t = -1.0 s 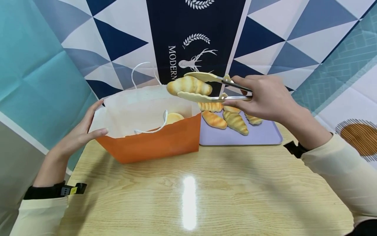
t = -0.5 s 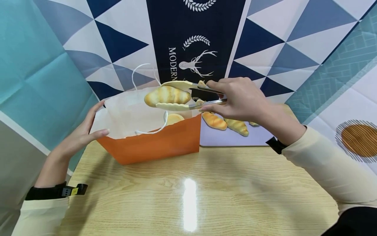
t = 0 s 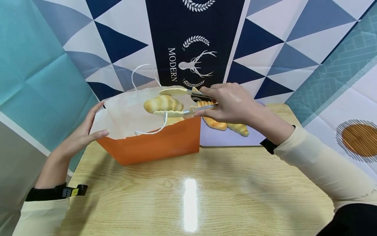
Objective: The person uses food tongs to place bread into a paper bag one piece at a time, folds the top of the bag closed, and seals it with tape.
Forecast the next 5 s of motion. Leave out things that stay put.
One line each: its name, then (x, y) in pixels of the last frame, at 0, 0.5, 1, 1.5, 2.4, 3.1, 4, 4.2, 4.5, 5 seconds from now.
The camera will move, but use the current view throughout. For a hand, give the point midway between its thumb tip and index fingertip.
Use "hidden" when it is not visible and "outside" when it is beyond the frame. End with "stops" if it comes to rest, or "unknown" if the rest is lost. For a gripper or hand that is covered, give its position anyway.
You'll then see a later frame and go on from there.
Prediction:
metal tongs with cream tips: (193, 103) (201, 97) (235, 91) (243, 106) (233, 121) (228, 123) (230, 114) (232, 107) (236, 96) (229, 84)
orange-striped croissant: (215, 123) (215, 123) (215, 123) (215, 123) (215, 123) (214, 120) (213, 110) (216, 103) (214, 92) (202, 80)
right hand: (203, 103) (213, 100) (246, 95) (253, 108) (243, 123) (237, 125) (240, 114) (242, 107) (246, 98) (241, 88)

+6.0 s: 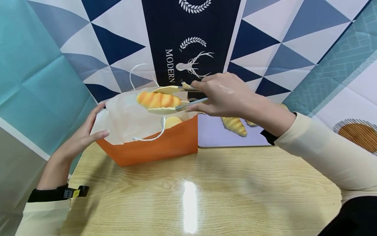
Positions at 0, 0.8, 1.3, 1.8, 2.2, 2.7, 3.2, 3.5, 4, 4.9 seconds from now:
metal tongs with cream tips: (185, 96) (191, 93) (227, 89) (251, 107) (256, 118) (253, 128) (250, 129) (250, 129) (253, 124) (237, 95)
orange-striped croissant: (158, 100) (149, 134) stops
greenish-yellow croissant: (234, 125) (234, 125) (234, 125) (234, 125) (234, 125) (234, 125) (232, 123) (233, 122) (235, 115) (211, 88)
right hand: (197, 100) (203, 96) (239, 99) (261, 115) (266, 121) (263, 132) (260, 135) (260, 133) (265, 124) (247, 101)

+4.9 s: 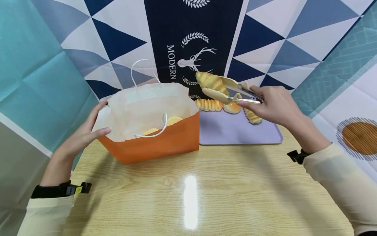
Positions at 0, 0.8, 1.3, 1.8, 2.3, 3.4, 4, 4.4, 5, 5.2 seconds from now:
metal tongs with cream tips: (240, 92) (207, 88) (186, 96) (187, 95) (205, 87) (250, 97) (250, 106) stops
greenish-yellow croissant: (213, 85) (173, 84) (157, 95) (167, 116) stops
right hand: (249, 98) (217, 94) (198, 97) (199, 97) (216, 90) (262, 100) (260, 109) (260, 114) stops

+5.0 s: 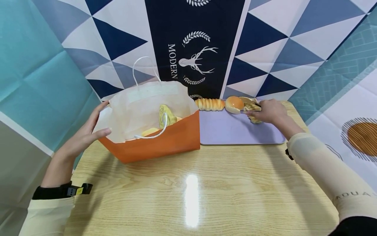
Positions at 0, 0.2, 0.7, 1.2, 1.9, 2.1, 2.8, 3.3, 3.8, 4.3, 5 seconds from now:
metal tongs with cream tips: (250, 107) (251, 105) (249, 100) (244, 90) (225, 79) (216, 78) (186, 86) (167, 91) (164, 89) (200, 73) (240, 85)
round golden bun: (234, 104) (235, 103) (230, 96) (220, 84) (192, 71) (181, 72) (153, 87) (140, 94) (145, 129) hidden hidden
right hand: (261, 114) (261, 113) (260, 102) (255, 98) (241, 91) (227, 87) (198, 94) (180, 96) (179, 95) (211, 80) (250, 93)

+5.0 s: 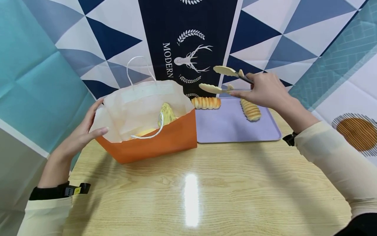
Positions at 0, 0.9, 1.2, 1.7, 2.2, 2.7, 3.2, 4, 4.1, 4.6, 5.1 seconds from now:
metal tongs with cream tips: (234, 83) (226, 102) (225, 102) (226, 104) (226, 104) (232, 99) (232, 89) (213, 78) (209, 79) (187, 85) (169, 89)
orange ridged bread roll: (206, 103) (206, 103) (206, 103) (206, 102) (206, 102) (207, 95) (201, 83) (172, 73) (166, 76) (146, 87) (133, 94)
right hand: (245, 90) (236, 108) (235, 108) (234, 104) (234, 105) (241, 101) (241, 90) (222, 80) (218, 81) (197, 86) (181, 92)

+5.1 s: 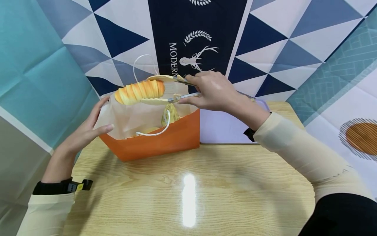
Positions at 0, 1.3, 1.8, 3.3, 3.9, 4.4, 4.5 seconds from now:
metal tongs with cream tips: (176, 88) (236, 83) (256, 100) (268, 118) (267, 116) (265, 110) (263, 108)
orange ridged bread roll: (140, 92) (152, 128) stops
pale spiral bread roll: (258, 116) (258, 116) (258, 116) (256, 111) (256, 109) (253, 102) (251, 99)
right hand: (188, 92) (247, 91) (267, 103) (277, 125) (275, 124) (274, 118) (272, 114)

